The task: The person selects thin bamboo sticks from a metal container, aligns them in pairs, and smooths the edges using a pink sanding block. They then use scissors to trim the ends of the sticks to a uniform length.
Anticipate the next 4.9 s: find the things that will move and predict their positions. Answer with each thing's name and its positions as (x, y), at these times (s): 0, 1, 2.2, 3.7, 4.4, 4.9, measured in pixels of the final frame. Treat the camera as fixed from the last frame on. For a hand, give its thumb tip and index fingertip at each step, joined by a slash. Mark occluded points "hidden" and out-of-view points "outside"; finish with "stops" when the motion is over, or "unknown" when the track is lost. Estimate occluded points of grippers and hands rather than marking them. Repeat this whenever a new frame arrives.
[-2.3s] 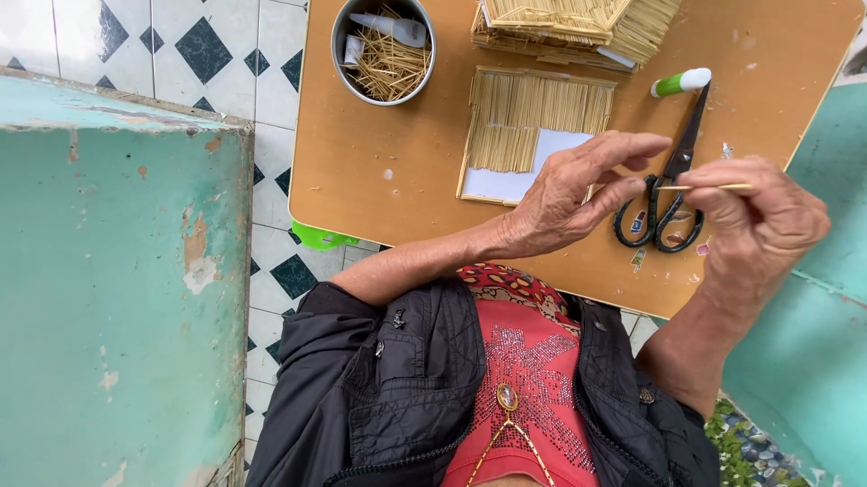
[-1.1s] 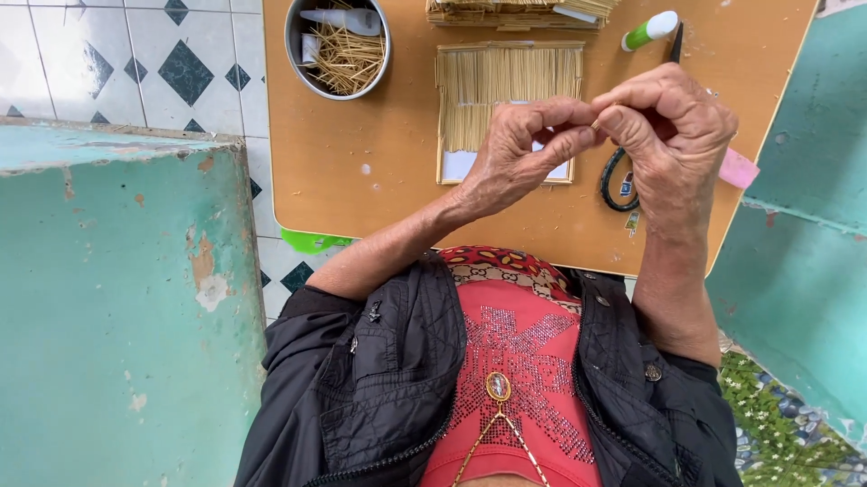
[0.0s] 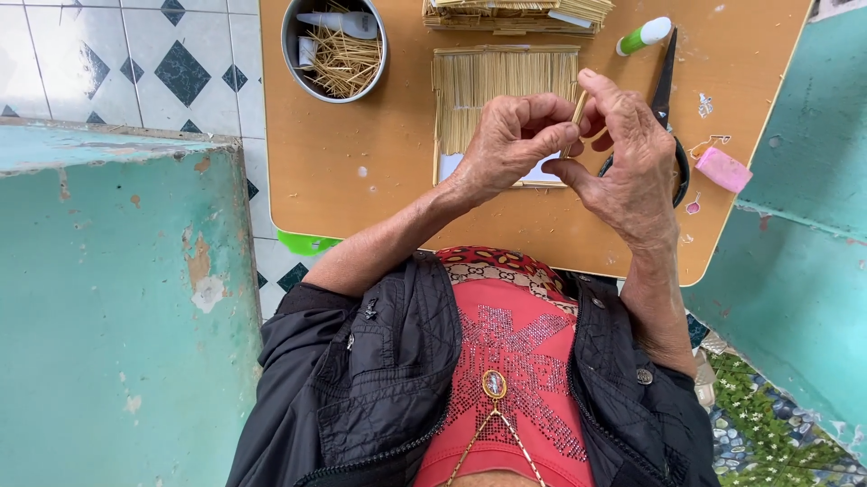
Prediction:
small bunch of thin bamboo sticks: (576, 116) (583, 53) (484, 28) (637, 131) (714, 63) (720, 41)
pink sanding block: (723, 169) hidden (716, 176) (663, 156) (827, 29) outside
left hand: (576, 130)/(567, 142) (572, 77)/(586, 64) (483, 58)/(493, 43) (610, 153)/(623, 148) (677, 93)/(677, 101) (669, 59)/(686, 72)
right hand: (535, 154)/(582, 78) (725, 112)/(733, 85) (714, 185)/(743, 154) (688, 151)/(667, 107) (812, 16)/(803, 9) outside

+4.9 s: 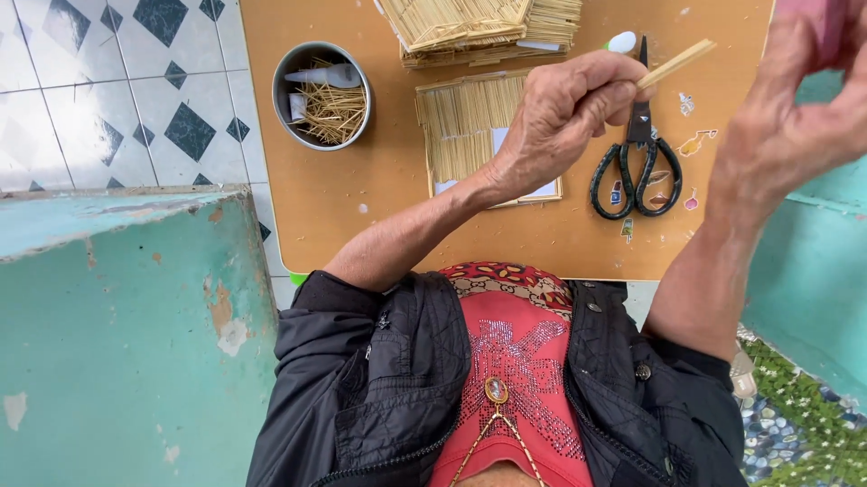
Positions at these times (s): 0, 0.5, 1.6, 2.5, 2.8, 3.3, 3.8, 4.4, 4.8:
small bunch of thin bamboo sticks: (673, 65) (639, 42) (628, 93) (621, 80) (617, 75) (594, 62) (623, 59) (666, 55) (690, 59)
pink sanding block: (817, 24) (659, 71) (644, 96) (724, 52) (698, 42) (648, 67) (603, 71) (630, 81) (643, 90)
left hand: (629, 85)/(647, 96) (600, 71)/(613, 79) (602, 117)/(612, 108) (590, 103)/(608, 116) (587, 92)/(599, 112) (569, 87)/(582, 105) (590, 100)/(606, 115) (623, 95)/(624, 125) (641, 100)/(644, 128)
right hand: (804, 17)/(863, 6) (651, 56)/(663, 46) (649, 72)/(639, 77) (715, 29)/(737, 31) (691, 16)/(695, 9) (644, 62)/(655, 43) (609, 80)/(608, 52) (655, 85)/(649, 69) (667, 113)/(658, 83)

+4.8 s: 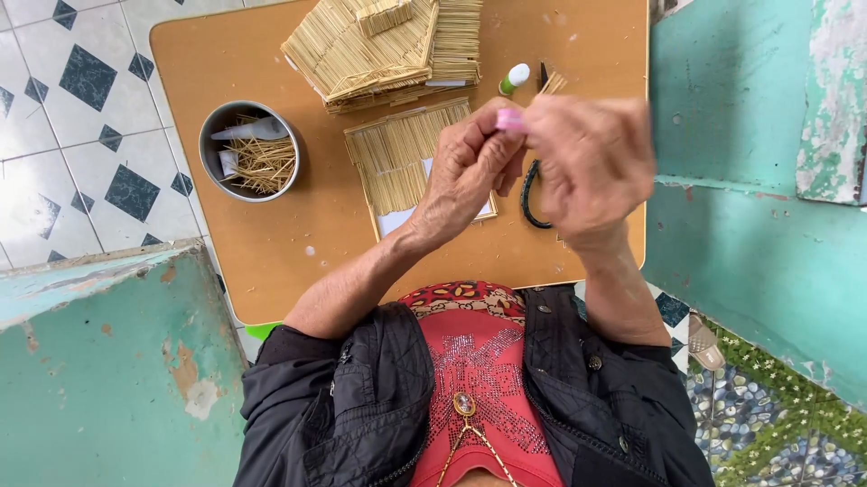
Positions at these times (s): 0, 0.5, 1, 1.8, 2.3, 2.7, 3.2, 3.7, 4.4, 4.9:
small bunch of thin bamboo sticks: (550, 88) (538, 114) (515, 117) (537, 179) (533, 178) (530, 177) (526, 175) (541, 149) (533, 162) (528, 172)
pink sanding block: (511, 122) (615, 69) (560, 88) (541, 165) (554, 176) (545, 177) (550, 170) (526, 174) (533, 179) (592, 141)
left hand: (516, 128)/(530, 150) (513, 136)/(528, 155) (499, 138)/(514, 145) (529, 186)/(542, 195) (538, 201)/(545, 167) (510, 186)/(516, 194) (501, 181)/(510, 186) (510, 174)/(520, 173) (516, 180)/(521, 182) (505, 184)/(512, 193)
right hand: (533, 140)/(523, 113) (609, 69)/(629, 58) (562, 114)/(546, 112) (531, 181)/(524, 172) (525, 180)/(536, 184) (516, 186)/(534, 193) (527, 167)/(536, 182) (524, 174)/(526, 155) (525, 176)/(538, 162) (591, 143)/(604, 140)

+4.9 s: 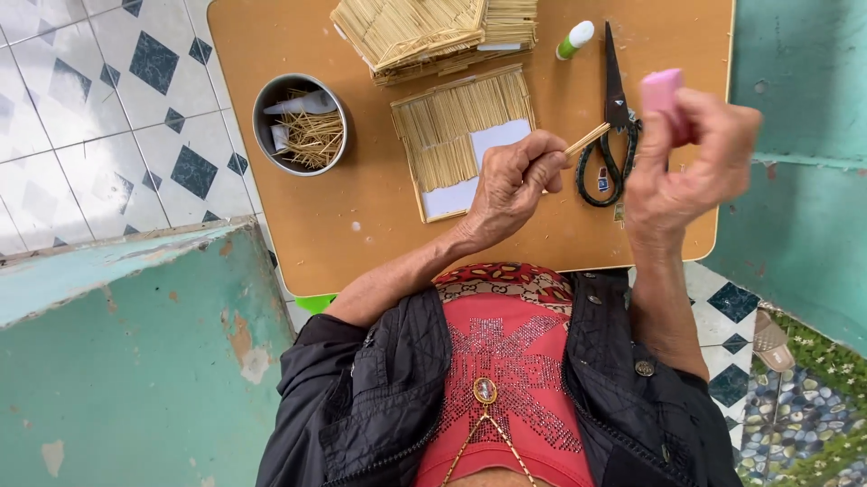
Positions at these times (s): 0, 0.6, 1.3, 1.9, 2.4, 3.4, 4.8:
small bunch of thin bamboo sticks: (585, 141) (598, 165) (596, 189) (583, 189) (595, 153) (603, 145) (585, 149)
pink sanding block: (664, 103) (585, 152) (600, 175) (583, 171) (594, 147) (693, 106) (639, 150)
left hand: (559, 155)/(566, 164) (575, 180)/(576, 196) (572, 201)/(578, 216) (573, 184)/(583, 203) (574, 169)/(585, 173) (582, 167)/(593, 177) (574, 154)/(583, 152)
right hand: (663, 104)/(679, 101) (612, 167)/(594, 142) (590, 188)/(593, 161) (594, 179)/(593, 165) (590, 143)/(594, 133) (689, 100)/(714, 91) (594, 125)/(599, 121)

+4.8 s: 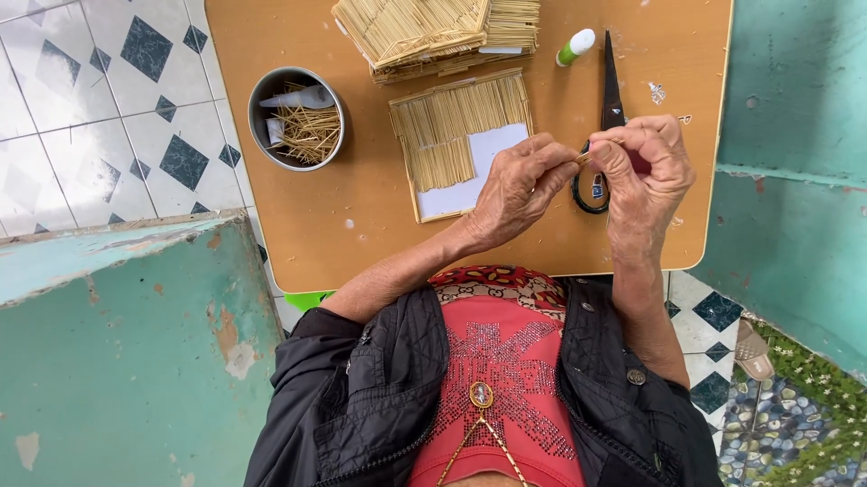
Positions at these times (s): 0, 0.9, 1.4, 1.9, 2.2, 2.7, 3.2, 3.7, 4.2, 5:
small bunch of thin bamboo sticks: (584, 157) (576, 132) (573, 156) (605, 148) (605, 167) (614, 220) (612, 205) (598, 164) (557, 135) (582, 153)
pink sanding block: (637, 161) (633, 133) (592, 135) (646, 143) (638, 150) (627, 161) (646, 197) (686, 139) (674, 84) (670, 93)
left hand: (573, 162)/(581, 160) (558, 149)/(564, 170) (563, 166)/(567, 181) (575, 157)/(572, 162) (577, 160)/(580, 163) (566, 197)/(587, 196) (574, 194)/(583, 189) (572, 181)/(584, 193) (545, 153)/(554, 168) (566, 160)/(576, 167)
right hand: (593, 134)/(599, 130) (635, 142)/(646, 148) (602, 141)/(600, 146) (653, 149)/(669, 133) (627, 133)/(638, 141) (633, 170)/(650, 141) (654, 213)/(663, 183) (686, 152)/(698, 158) (681, 83)/(693, 78) (573, 147)/(574, 148)

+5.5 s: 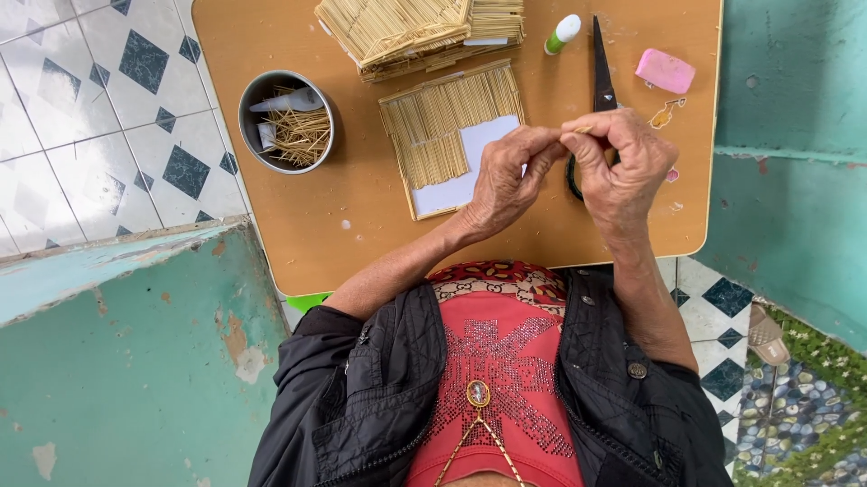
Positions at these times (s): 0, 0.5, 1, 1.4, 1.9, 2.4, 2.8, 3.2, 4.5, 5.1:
small bunch of thin bamboo sticks: (565, 133) (568, 134) (571, 135) (565, 140) (568, 119) (568, 123) (543, 96) (516, 43) (547, 81) (575, 104)
black scissors: (604, 104) (604, 104) (604, 104) (604, 104) (604, 104) (604, 104) (604, 104) (604, 104) (631, 80) (624, 92)
left hand: (558, 143)/(571, 138) (534, 143)/(544, 134) (550, 153)/(561, 131) (550, 154)/(559, 152) (536, 134)/(539, 104) (556, 148)/(562, 138) (536, 113)/(541, 107) (505, 70)/(517, 65) (535, 106)/(545, 100) (564, 118)/(573, 116)
right hand: (564, 125)/(567, 126) (561, 103)/(569, 101) (554, 132)/(560, 132) (552, 135)/(556, 136) (568, 103)/(569, 107) (552, 125)/(560, 127) (591, 130)/(625, 123) (600, 165)/(628, 121) (559, 83)/(639, 22) (574, 101)/(625, 37)

